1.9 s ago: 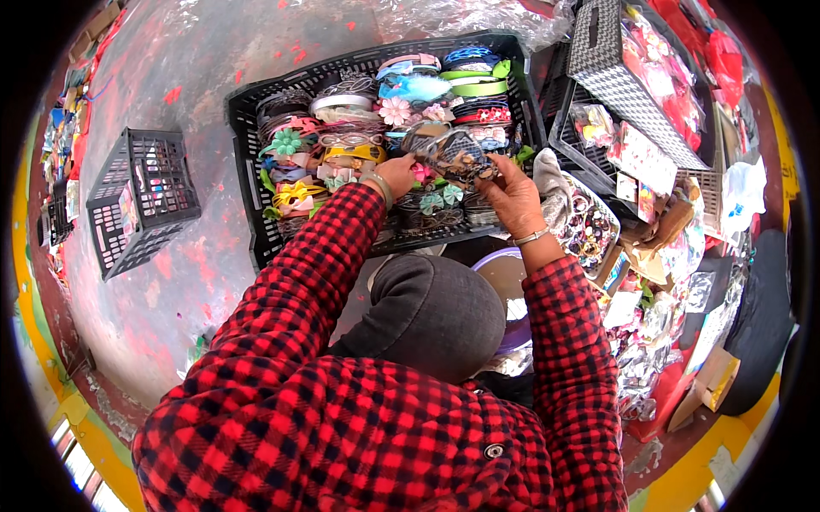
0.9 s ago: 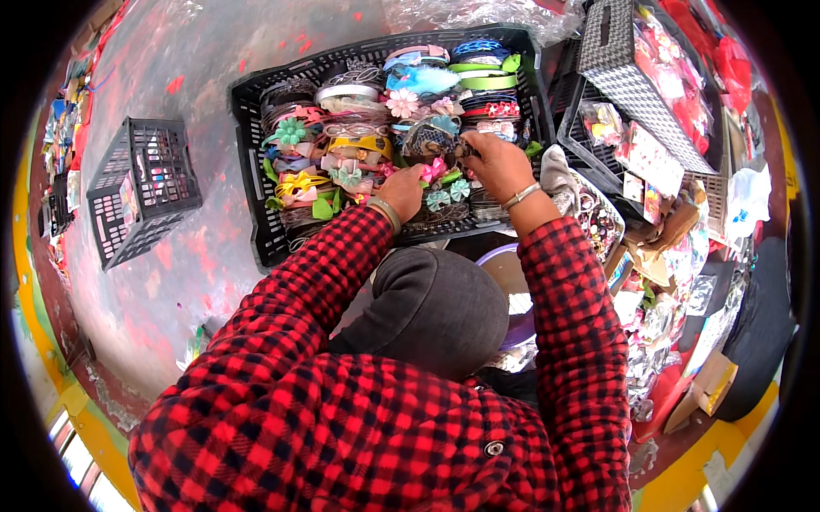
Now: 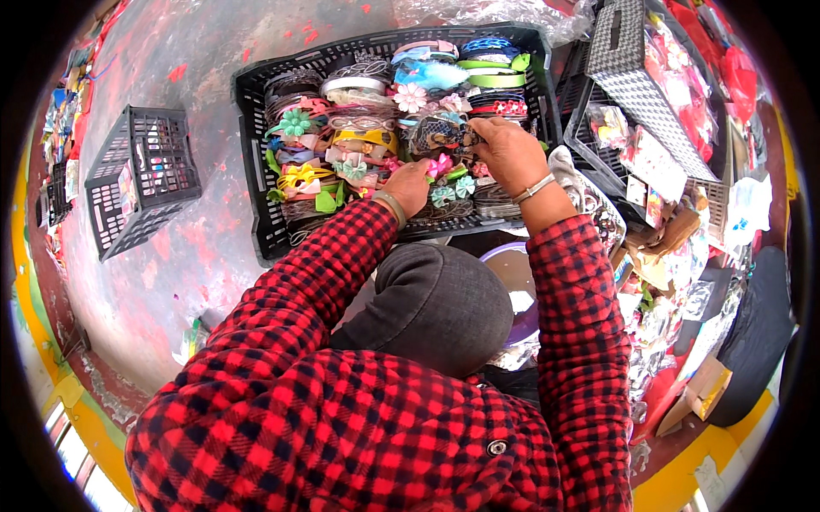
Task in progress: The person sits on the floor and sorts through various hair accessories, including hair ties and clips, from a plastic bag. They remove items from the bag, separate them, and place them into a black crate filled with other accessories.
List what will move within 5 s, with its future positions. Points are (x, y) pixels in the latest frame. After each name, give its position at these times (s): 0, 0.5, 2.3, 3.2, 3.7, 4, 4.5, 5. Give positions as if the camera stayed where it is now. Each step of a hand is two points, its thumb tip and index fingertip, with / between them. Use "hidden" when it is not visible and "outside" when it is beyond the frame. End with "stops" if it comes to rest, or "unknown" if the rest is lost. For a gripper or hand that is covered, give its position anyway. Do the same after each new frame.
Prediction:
bundle of dark patterned headbands: (438, 134) (425, 147) (436, 156) (452, 156) hidden hidden hidden hidden
left hand: (421, 177)/(428, 164) (424, 179)/(428, 167) (423, 162)/(413, 143) (436, 162)/(445, 145) (453, 161)/(461, 142) (455, 157)/(459, 139) (429, 159)/(437, 145) (647, 369)/(657, 358)
right hand: (477, 145)/(473, 128) (459, 153)/(457, 147) (454, 172)/(460, 148) (548, 289)/(546, 268) (555, 361)/(555, 346) (556, 380)/(557, 365) (534, 397)/(538, 376) (598, 385)/(598, 371)

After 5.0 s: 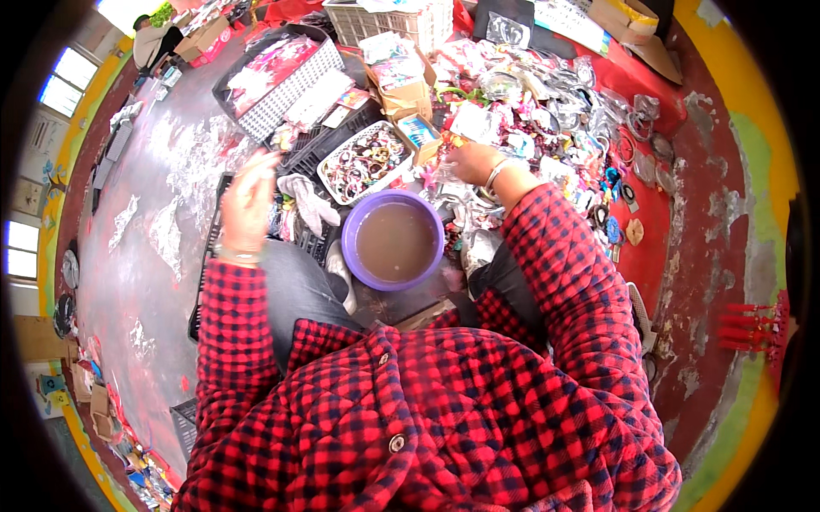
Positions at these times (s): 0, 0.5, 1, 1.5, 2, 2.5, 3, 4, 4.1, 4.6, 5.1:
clear plastic bag of thin headbands: hidden hidden (457, 173) (470, 118) (406, 137) (405, 142) (411, 148) (392, 170) (393, 173) (389, 183) (392, 187)
left hand: (266, 173)/(272, 160) (418, 218)/(417, 212) (417, 230)/(415, 225) (417, 202)/(415, 202) (358, 134)/(379, 118) (341, 128)/(373, 121) (369, 146)/(379, 125) (395, 169)/(389, 146) (394, 168)/(386, 141) (382, 169)/(375, 150) (385, 174)/(383, 154)
right hand: (455, 167)/(450, 166) (467, 179)/(467, 165) (471, 175)/(472, 170) (488, 117)/(486, 118) (469, 132)/(443, 123) (441, 138)/(439, 127) (445, 139)/(445, 125) (394, 158)/(399, 164) (397, 161)/(404, 167) (397, 165)/(414, 162) (408, 166)/(418, 170)

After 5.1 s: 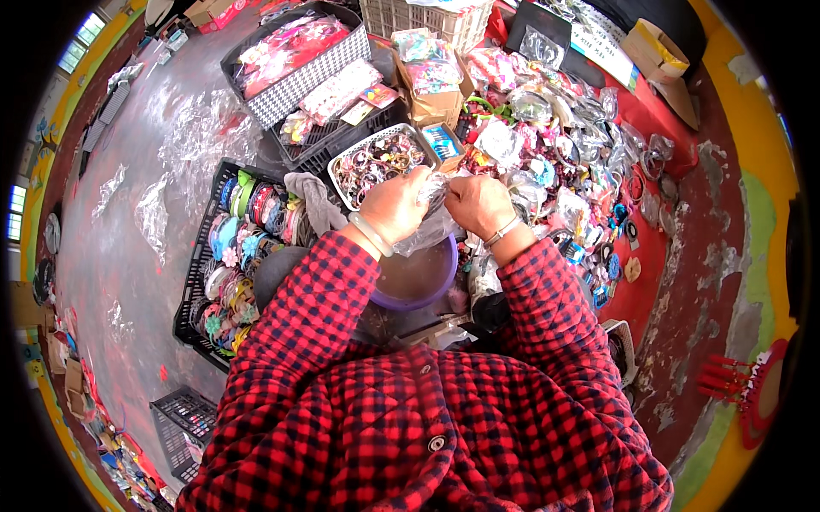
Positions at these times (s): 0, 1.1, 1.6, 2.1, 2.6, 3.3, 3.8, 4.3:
clear plastic bag of thin headbands: (429, 214) (429, 215) (431, 216) (425, 219) (417, 212) (429, 246) (442, 252) (430, 248)
left hand: (425, 199)/(426, 176) (423, 204)/(418, 179) (415, 201)/(425, 172) (402, 202)/(412, 166) (395, 186)/(399, 155) (415, 211)/(435, 195) (422, 226)/(440, 213) (424, 213)/(422, 204)
right hand: (450, 193)/(458, 198) (445, 198)/(459, 203) (442, 210)/(445, 208) (440, 216)/(445, 216) (459, 177)/(442, 167) (455, 177)/(446, 172) (450, 177)/(442, 177) (444, 200)/(423, 174)

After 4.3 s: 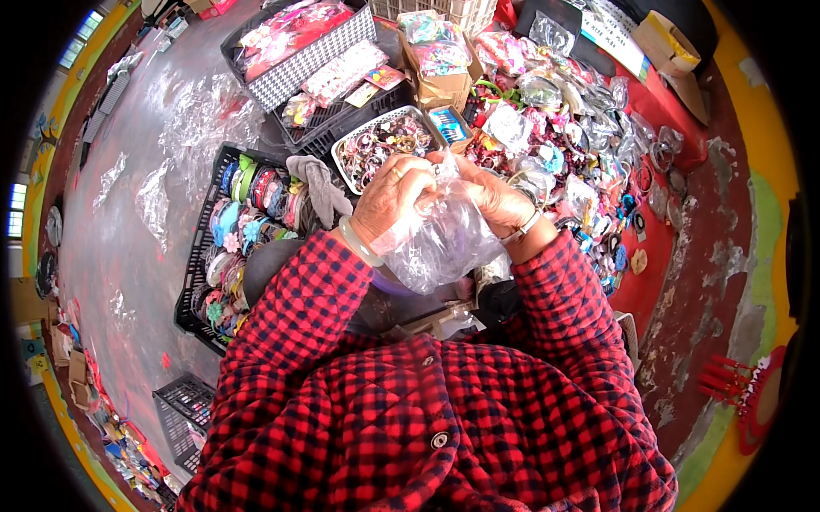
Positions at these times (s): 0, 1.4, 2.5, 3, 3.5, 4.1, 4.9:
clear plastic bag of thin headbands: (438, 234) (453, 224) (462, 232) (462, 234) (461, 238) (473, 226) (436, 235)
left hand: (432, 198)/(430, 189) (437, 203)/(435, 195) (433, 209)/(437, 203) (432, 185)/(434, 186) (435, 217)/(435, 206) (451, 244)/(449, 241) (399, 171)/(396, 171)
right hand: (454, 184)/(431, 157) (455, 168)/(462, 174) (453, 167)/(466, 170) (457, 173)/(467, 174) (443, 181)/(458, 181) (497, 146)/(502, 153) (446, 207)/(427, 183)

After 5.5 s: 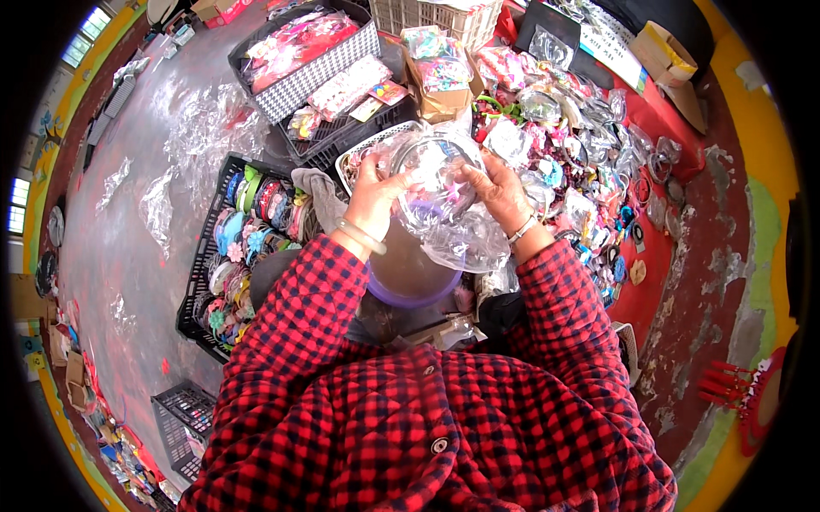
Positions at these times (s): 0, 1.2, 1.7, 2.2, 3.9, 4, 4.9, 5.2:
clear plastic bag of thin headbands: (438, 192) (438, 198) (448, 201) (449, 196) (452, 175) (449, 175) (437, 182) (440, 183)
left hand: (415, 174)/(407, 150) (413, 169)/(417, 154) (398, 164)/(406, 161) (384, 149)/(384, 158) (386, 160)/(386, 164) (381, 157)/(379, 164) (381, 155)/(380, 156) (370, 156)/(369, 149)
right hand: (461, 172)/(462, 158) (459, 170)/(462, 149) (475, 157)/(466, 157) (485, 148)/(478, 151) (483, 200)/(462, 183) (479, 201)/(457, 187) (466, 214)/(454, 206) (466, 211)/(458, 204)

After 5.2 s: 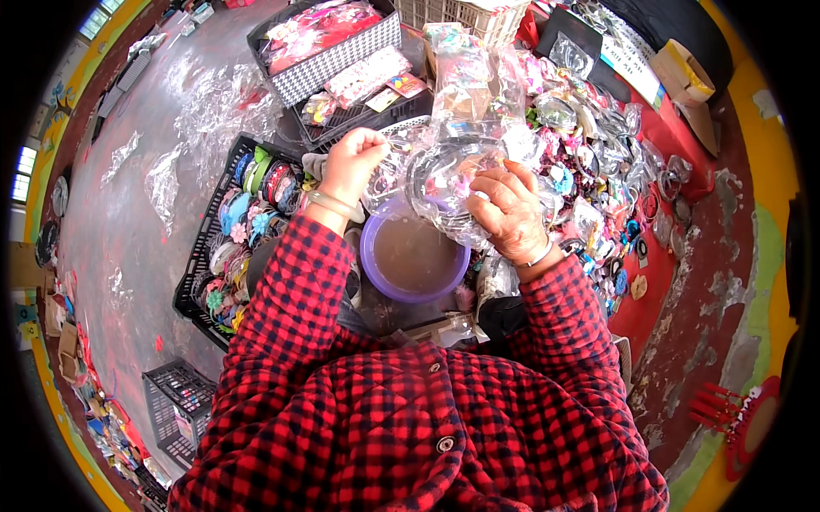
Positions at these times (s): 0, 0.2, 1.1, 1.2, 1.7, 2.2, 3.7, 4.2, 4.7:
clear plastic bag of thin headbands: (456, 179) (451, 184) (436, 190) (437, 191) (440, 192) (427, 174) (505, 148) (521, 142) (494, 141)
left hand: (387, 146)/(387, 139) (407, 160)/(409, 138) (367, 134)/(371, 129) (377, 131)/(380, 115) (399, 160)/(407, 129) (376, 130)/(385, 128) (475, 110)/(489, 116) (518, 178)/(528, 151) (499, 171)/(496, 148)
right hand: (480, 210)/(473, 202) (471, 222)/(464, 216) (474, 230)/(468, 222) (472, 231)/(467, 224) (472, 224)/(468, 222) (481, 197)/(453, 177) (521, 139)/(516, 139) (519, 146)/(523, 142) (499, 151)/(492, 162)

